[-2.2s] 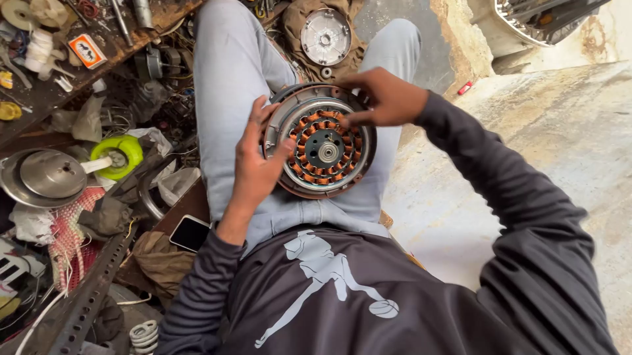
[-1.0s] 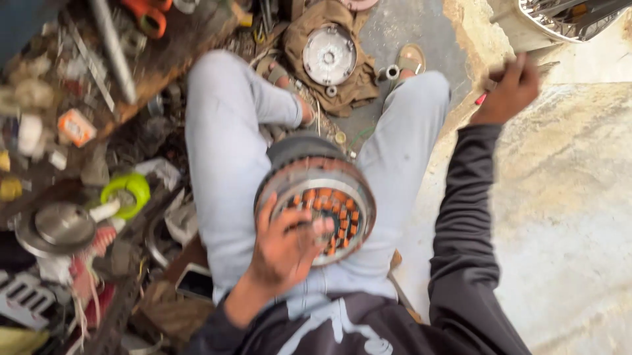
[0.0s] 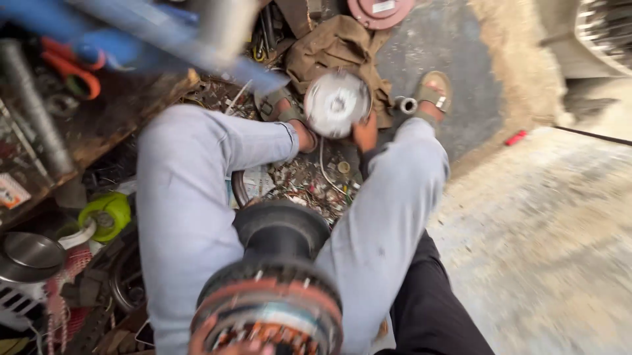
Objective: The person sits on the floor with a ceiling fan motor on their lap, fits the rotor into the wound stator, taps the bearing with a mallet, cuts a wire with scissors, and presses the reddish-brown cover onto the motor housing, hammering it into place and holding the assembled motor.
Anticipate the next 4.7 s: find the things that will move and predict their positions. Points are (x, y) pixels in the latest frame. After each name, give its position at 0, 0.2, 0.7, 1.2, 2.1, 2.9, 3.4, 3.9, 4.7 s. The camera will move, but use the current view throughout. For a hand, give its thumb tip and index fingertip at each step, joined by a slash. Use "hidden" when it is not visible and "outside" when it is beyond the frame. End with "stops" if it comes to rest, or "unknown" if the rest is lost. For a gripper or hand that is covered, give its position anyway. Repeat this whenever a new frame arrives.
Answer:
reddish-brown round motor cover: (337, 104) (351, 174) (562, 137) (222, 322) outside outside (242, 304) outside (291, 323)
fan motor with copper-wound stator: (267, 320) (303, 298) (289, 229) stops
left hand: (289, 354)/(286, 335) (302, 352)/(293, 331) outside outside outside outside outside outside (239, 354)/(233, 309)
right hand: (369, 136)/(369, 115) (413, 175)/(406, 153) outside outside/(213, 326) outside (99, 315)/(96, 288) (249, 346)/(271, 295) outside/(377, 332) (336, 322)/(346, 287)

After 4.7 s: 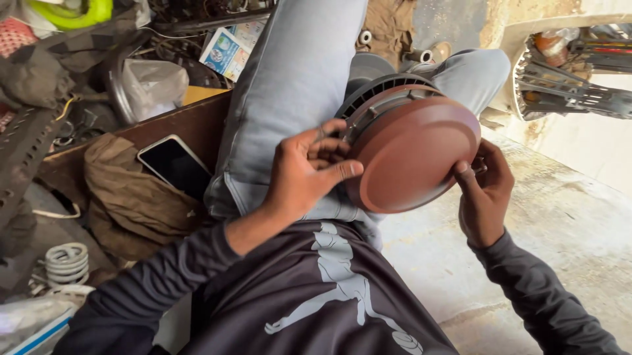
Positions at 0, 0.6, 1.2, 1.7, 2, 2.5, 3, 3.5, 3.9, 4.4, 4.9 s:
reddish-brown round motor cover: (415, 155) (403, 155) (392, 150) (388, 145) (388, 144) (381, 143) (369, 134) (372, 135) (373, 138) (381, 144) (403, 158)
left hand: (359, 166)/(345, 128) (347, 162)/(334, 125) (343, 159)/(330, 121) (341, 157)/(329, 125) (339, 156)/(325, 122) (333, 154)/(321, 124) (333, 150)/(320, 121) (338, 151)/(325, 123) (338, 152)/(323, 119) (355, 142)/(359, 89) (376, 168)/(363, 79)
right hand: (458, 163)/(466, 142) (447, 165)/(458, 140) (449, 154)/(454, 132) (446, 147)/(451, 122) (446, 147)/(451, 124) (435, 148)/(463, 96) (381, 145)/(428, 80) (379, 146)/(427, 83) (377, 144)/(427, 84) (463, 164)/(461, 110) (479, 169)/(486, 103)

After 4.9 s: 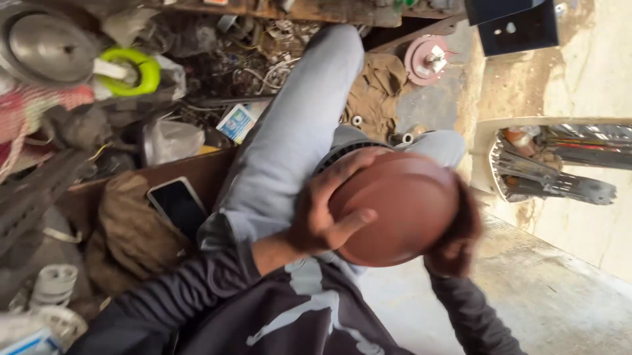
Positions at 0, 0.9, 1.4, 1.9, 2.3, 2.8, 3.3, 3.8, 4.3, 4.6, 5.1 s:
reddish-brown round motor cover: (395, 208) (329, 4) (322, 5) (327, 14) (338, 24) (350, 12) (353, 8) (353, 8) (353, 8) (362, 1) (346, 11)
spool of white thread: hidden outside outside outside outside (283, 38) (299, 60) (290, 79) (279, 47) (304, 21) (283, 25)
left hand: (374, 212)/(368, 150) outside outside outside outside (273, 50)/(264, 26) (286, 71)/(281, 54) (273, 57)/(303, 63) (302, 50)/(291, 48) (322, 21)/(310, 21) (304, 26)/(291, 32)
right hand: (458, 226)/(464, 177) (368, 19)/outside (359, 16)/outside (354, 25)/(379, 3) (363, 42)/(386, 19) (387, 19)/(402, 3) (329, 55)/(328, 56) (324, 80)/(320, 75) (375, 47)/(370, 47) outside outside

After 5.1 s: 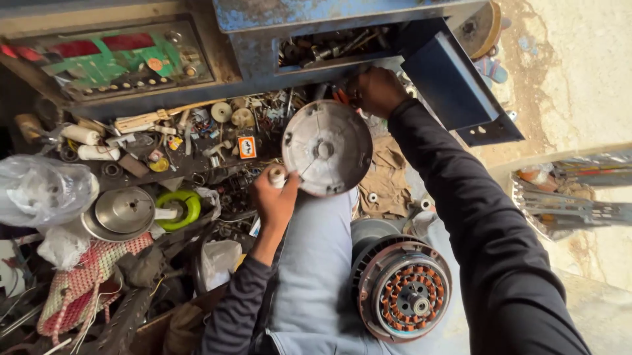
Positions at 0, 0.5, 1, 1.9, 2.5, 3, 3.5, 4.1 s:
reddish-brown round motor cover: (326, 148) (284, 141) (295, 140) stops
spool of white thread: (278, 177) (234, 180) (239, 191) (255, 164) (236, 250) (253, 263) (263, 263) (256, 269)
orange-handled scissors: (342, 96) (340, 99) (357, 98) (384, 282) (280, 294) (313, 299) (309, 291) (298, 294)
left hand: (295, 173)/(286, 180) (256, 173)/(247, 182) (257, 181)/(254, 196) (270, 190)/(265, 151) (259, 261)/(254, 247) (276, 272)/(265, 261) (275, 269)/(262, 261) (266, 282)/(259, 271)
right hand: (351, 101)/(352, 96) (350, 104)/(349, 89) (354, 108)/(365, 102) (407, 305)/(363, 273) (290, 335)/(273, 312) (337, 309)/(311, 316) (332, 300)/(293, 311) (320, 302)/(288, 313)

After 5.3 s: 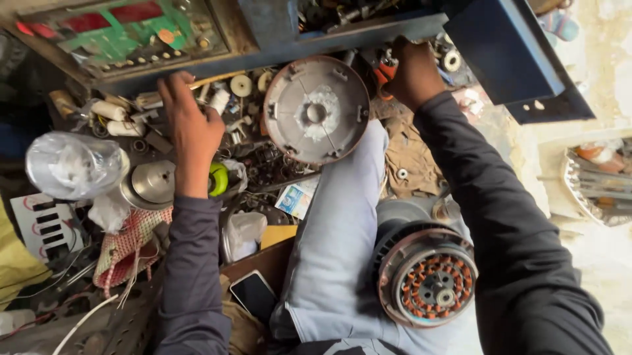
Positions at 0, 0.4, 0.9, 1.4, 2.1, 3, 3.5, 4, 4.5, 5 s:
short piece of white thread: hidden hidden hidden (483, 332) outside outside outside (461, 332) (472, 334) (469, 325)
left hand: (210, 105)/(188, 76) (304, 168)/(295, 160) (464, 275)/(459, 267) outside/(444, 330) outside outside outside (450, 326)/(440, 325) (460, 329)/(462, 324) (451, 318)/(463, 322)
right hand: (382, 79)/(395, 59) (393, 160)/(391, 135) (452, 296)/(465, 285) (496, 345)/(488, 337) outside/(495, 354) outside outside (484, 324)/(483, 326) (482, 343)/(485, 337) (473, 343)/(481, 336)

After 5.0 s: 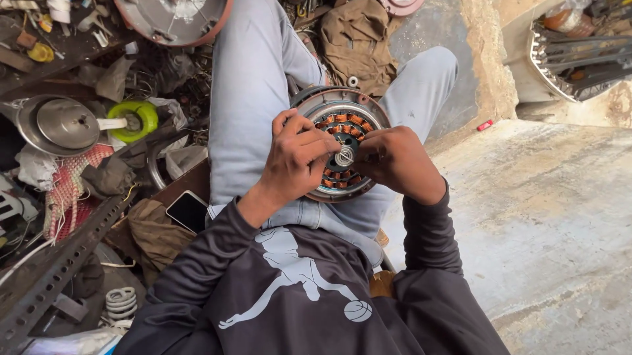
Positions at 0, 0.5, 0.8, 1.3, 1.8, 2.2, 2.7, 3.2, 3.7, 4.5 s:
fan motor with copper-wound stator: (338, 145) (338, 145) (338, 145) (338, 145) (338, 145) (338, 145) (338, 145) (343, 143) (337, 129) (333, 140)
short piece of white thread: (347, 154) (343, 152) (346, 154) (366, 149) (387, 144) (405, 140) (387, 140) (364, 128) (353, 134) hidden
small steel ball bearing: (344, 157) (344, 157) (342, 157) (343, 157) (341, 159) (317, 152) (316, 159) hidden hidden (271, 171)
left hand: (330, 151)/(337, 148) (326, 156)/(335, 150) (336, 171)/(339, 154) (343, 173)/(352, 133) (341, 172)/(347, 135) (324, 167)/(314, 128) (319, 168)/(322, 142) (314, 157)/(319, 146) (310, 152)/(310, 140) (278, 175)/(268, 153)
right hand: (354, 172)/(360, 162) (353, 169)/(357, 161) (353, 170)/(358, 161) (353, 172)/(357, 161) (351, 171)/(362, 163) (387, 155)/(400, 151) (388, 147)/(390, 140) (371, 136)/(373, 120) (360, 149)/(360, 132) (357, 147)/(353, 137)

